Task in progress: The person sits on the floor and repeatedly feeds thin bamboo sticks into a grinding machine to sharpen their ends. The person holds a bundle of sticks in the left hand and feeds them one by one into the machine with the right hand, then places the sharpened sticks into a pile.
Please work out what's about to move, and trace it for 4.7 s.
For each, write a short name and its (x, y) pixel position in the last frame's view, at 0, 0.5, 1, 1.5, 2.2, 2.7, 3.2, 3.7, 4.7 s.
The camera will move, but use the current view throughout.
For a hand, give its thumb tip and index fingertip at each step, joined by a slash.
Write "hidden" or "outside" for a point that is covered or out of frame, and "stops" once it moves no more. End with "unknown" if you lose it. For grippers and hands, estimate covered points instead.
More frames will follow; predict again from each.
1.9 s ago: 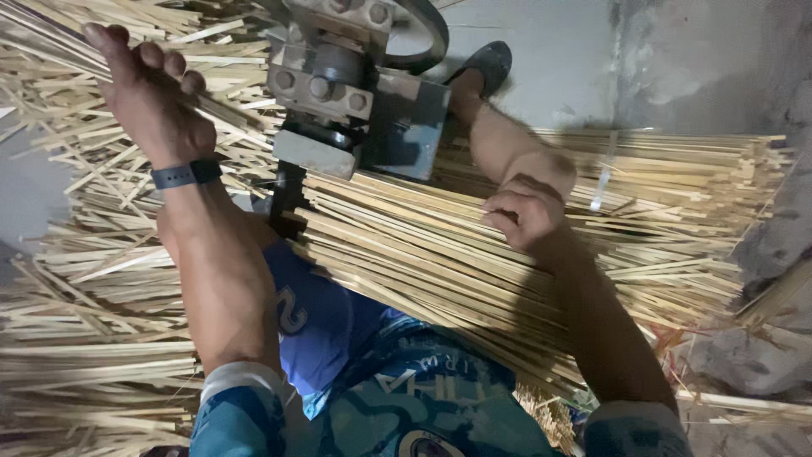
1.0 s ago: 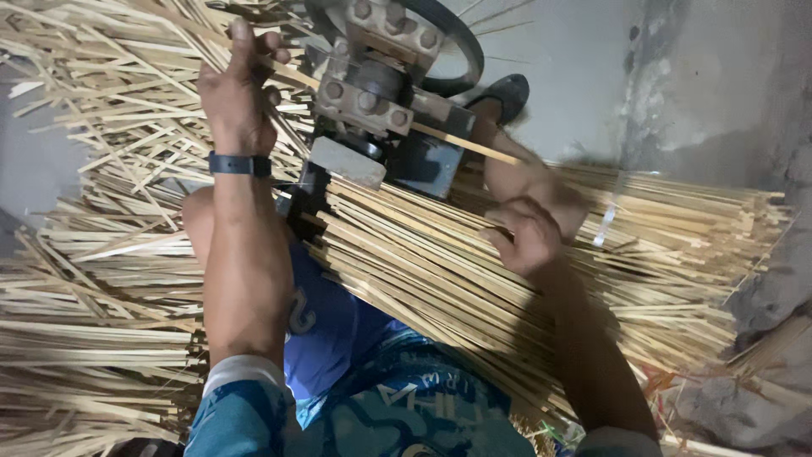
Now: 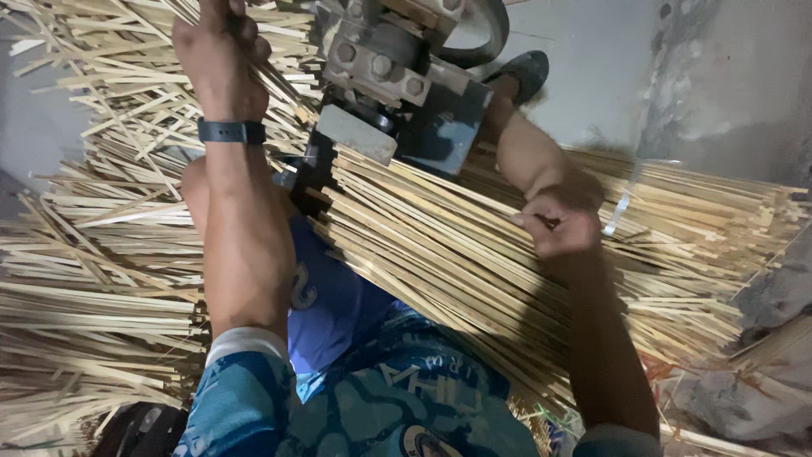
bundle of bamboo sticks: (235, 44) (232, 49) (247, 48) (236, 47) (237, 50) (235, 51) (249, 47) (222, 45) (254, 51)
thin bamboo stick: (520, 218) (544, 194) (423, 101) (273, 23) hidden hidden hidden hidden hidden
thin bamboo stick: hidden hidden hidden hidden hidden (581, 180) (414, 90) (248, 31) hidden
thin bamboo stick: hidden hidden hidden hidden hidden hidden hidden (552, 199) (363, 67)
left hand: outside/(223, 14) outside/(225, 23) (270, 2)/(254, 11) outside outside/(236, 10) (244, 2)/(233, 13) outside/(249, 9) outside outside/(250, 7)
right hand: (521, 210)/(521, 206) (594, 202)/(600, 212) (527, 194)/(532, 183) (526, 210)/(528, 214) (504, 207)/(512, 194) (636, 197)/(632, 216) (519, 191)/(527, 183) (588, 198)/(584, 200) (504, 211)/(509, 211)

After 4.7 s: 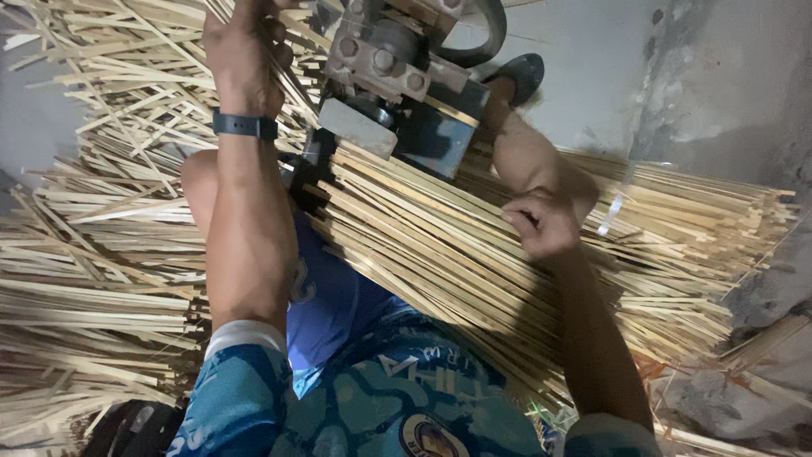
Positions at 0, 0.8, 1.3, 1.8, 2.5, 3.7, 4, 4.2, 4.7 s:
bundle of bamboo sticks: (254, 48) (222, 45) (241, 43) (224, 42) (252, 47) (254, 51) (233, 40) (241, 56) (249, 47)
thin bamboo stick: hidden (557, 165) (474, 126) (263, 18) hidden hidden hidden hidden hidden
thin bamboo stick: hidden hidden hidden (575, 180) (355, 62) hidden hidden hidden hidden
thin bamboo stick: hidden hidden hidden hidden hidden (525, 204) (551, 157) (426, 100) (287, 21)
left hand: outside/(250, 5) outside/(225, 4) outside outside outside outside/(253, 7) outside (249, 8)/outside outside
right hand: (500, 210)/(505, 211) (605, 180)/(608, 180) (539, 173)/(546, 155) (587, 172)/(576, 171) (498, 209)/(502, 198) (522, 200)/(523, 197) (558, 168)/(562, 161) (504, 174)/(502, 163) (588, 184)/(584, 187)

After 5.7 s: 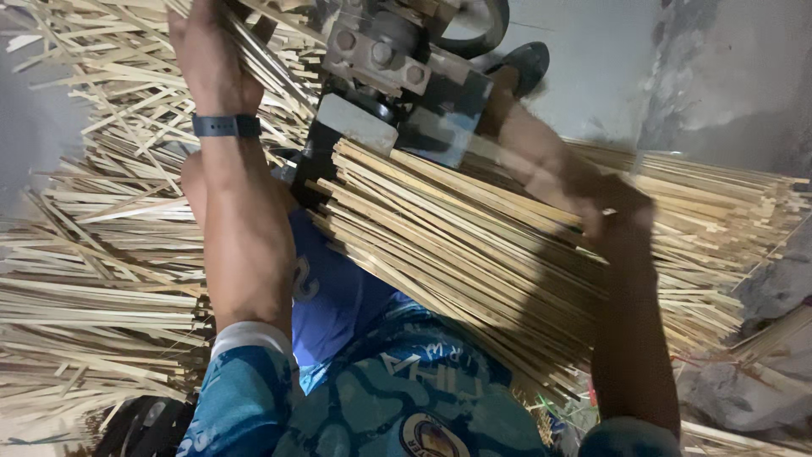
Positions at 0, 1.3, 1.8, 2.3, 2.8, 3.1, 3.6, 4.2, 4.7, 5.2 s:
bundle of bamboo sticks: (235, 32) (209, 40) (239, 35) (211, 34) (237, 33) (226, 30) (226, 36) (236, 33) (200, 32) (237, 33)
thin bamboo stick: hidden (573, 153) (391, 76) hidden hidden hidden hidden hidden hidden hidden
thin bamboo stick: hidden (489, 189) (491, 189) (557, 150) (352, 51) (266, 6) hidden hidden hidden hidden
thin bamboo stick: hidden hidden hidden hidden hidden (515, 209) (578, 167) (352, 53) hidden hidden
thin bamboo stick: hidden hidden hidden hidden hidden hidden hidden hidden (566, 155) (370, 67)
right hand: (569, 201)/(578, 190) (609, 165)/(604, 166) (519, 182)/(528, 179) (597, 157)/(594, 163) (518, 203)/(519, 202) (523, 210)/(523, 202) (602, 176)/(603, 171) (505, 200)/(504, 199) (602, 161)/(604, 165) (516, 216)/(501, 213)

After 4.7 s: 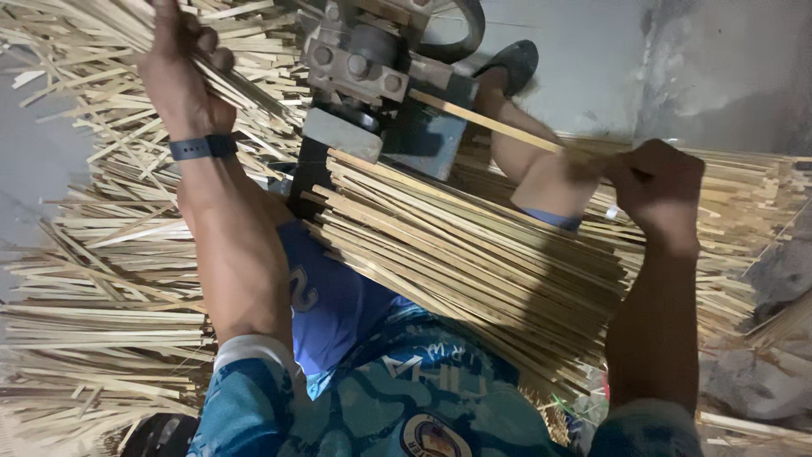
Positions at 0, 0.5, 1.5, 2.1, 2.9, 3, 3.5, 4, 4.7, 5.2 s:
bundle of bamboo sticks: (190, 57) (225, 55) (225, 55) (206, 54) (231, 56) (231, 55) (191, 58) (230, 50) (200, 40) (225, 41)
thin bamboo stick: (558, 150) (357, 78) hidden hidden hidden hidden hidden hidden hidden hidden
thin bamboo stick: hidden hidden hidden (533, 184) (268, 36) (256, 30) hidden hidden hidden hidden
thin bamboo stick: hidden hidden hidden hidden hidden hidden (541, 163) (404, 86) hidden hidden
thin bamboo stick: hidden hidden hidden hidden hidden hidden hidden hidden (526, 183) (444, 109)
left hand: outside/(191, 16) outside/(247, 7) (237, 5)/(247, 10) outside/(200, 15) (241, 3)/(254, 12) (234, 1)/(250, 9) (169, 4)/(193, 14) (243, 19)/(252, 20) outside (250, 10)/(256, 12)
right hand: (594, 153)/(596, 157) (513, 214)/(498, 212) (532, 156)/(553, 167) (563, 186)/(563, 183) (499, 202)/(501, 197) (506, 199)/(507, 197) (592, 181)/(593, 185) (496, 185)/(503, 172) (571, 188)/(571, 189) (539, 153)/(539, 138)

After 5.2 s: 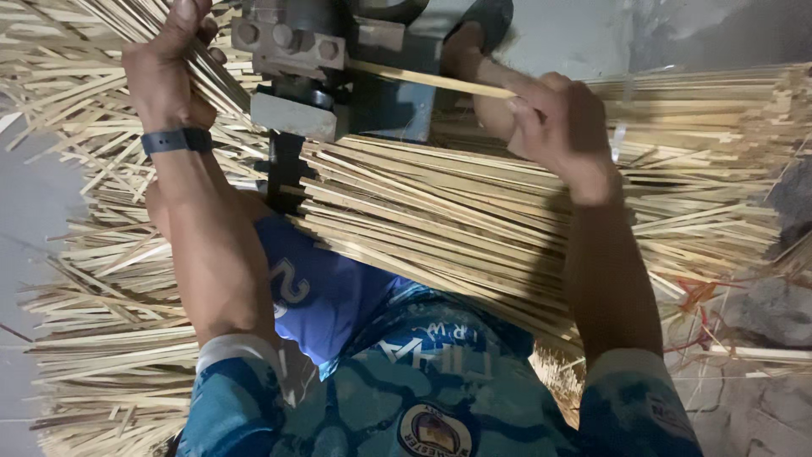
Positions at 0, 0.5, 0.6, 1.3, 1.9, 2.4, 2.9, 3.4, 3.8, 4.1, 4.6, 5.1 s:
bundle of bamboo sticks: (171, 44) (153, 45) (146, 46) (149, 52) (133, 60) (154, 47) (130, 56) (166, 48) (169, 42) (135, 47) (151, 53) (136, 56)
thin bamboo stick: hidden (472, 152) (503, 142) (287, 50) hidden hidden hidden hidden hidden hidden hidden hidden
thin bamboo stick: hidden hidden hidden hidden (506, 97) (196, 21) hidden hidden hidden hidden hidden hidden
thin bamboo stick: hidden hidden hidden hidden hidden (496, 152) (517, 129) (352, 66) (201, 22) hidden hidden hidden
thin bamboo stick: hidden hidden hidden hidden hidden hidden hidden hidden (526, 146) (523, 107) (188, 24) hidden
left hand: (188, 6)/(198, 8) (121, 0)/(143, 15) (104, 2)/(130, 13) outside/(147, 5) outside/(125, 9) outside (107, 2)/outside (171, 1)/outside outside/(180, 4) outside outside/(143, 2) outside/(124, 8)
right hand: (520, 105)/(517, 89) (501, 148)/(509, 147) (535, 134)/(546, 133) (482, 160)/(484, 156) (512, 102)/(527, 100) (489, 145)/(492, 142) (546, 118)/(546, 124) (496, 124)/(514, 98) (516, 142)/(526, 139) (497, 96)/(503, 107) (459, 156)/(453, 153) (489, 87)/(489, 87)

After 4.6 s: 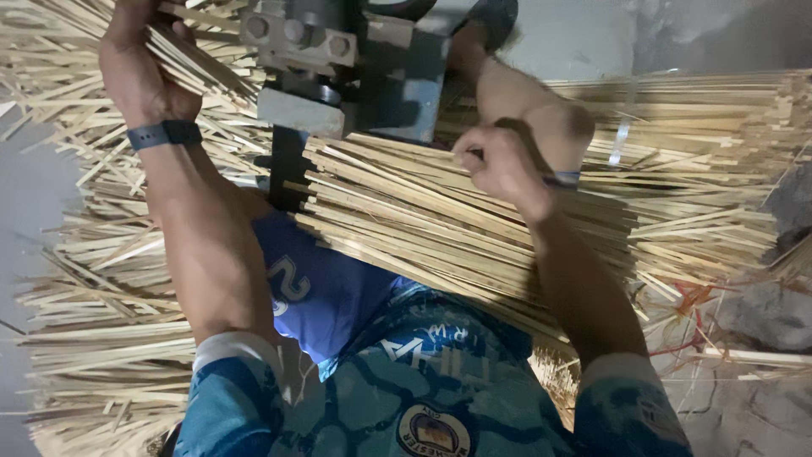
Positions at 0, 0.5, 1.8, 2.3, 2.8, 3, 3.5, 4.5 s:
bundle of bamboo sticks: (152, 44) (137, 46) (161, 40) (143, 38) (157, 46) (155, 50) (134, 46) (148, 43)
thin bamboo stick: hidden hidden hidden (496, 156) (533, 106) (527, 104) (370, 65) hidden
left hand: outside outside outside outside/(127, 0) outside outside outside outside
right hand: (462, 155)/(456, 152) (494, 87)/(494, 86) (455, 153)/(457, 141) (487, 154)/(485, 153) (521, 103)/(521, 102) (508, 93)/(517, 102) (485, 122)/(487, 109) (474, 120)/(494, 108)

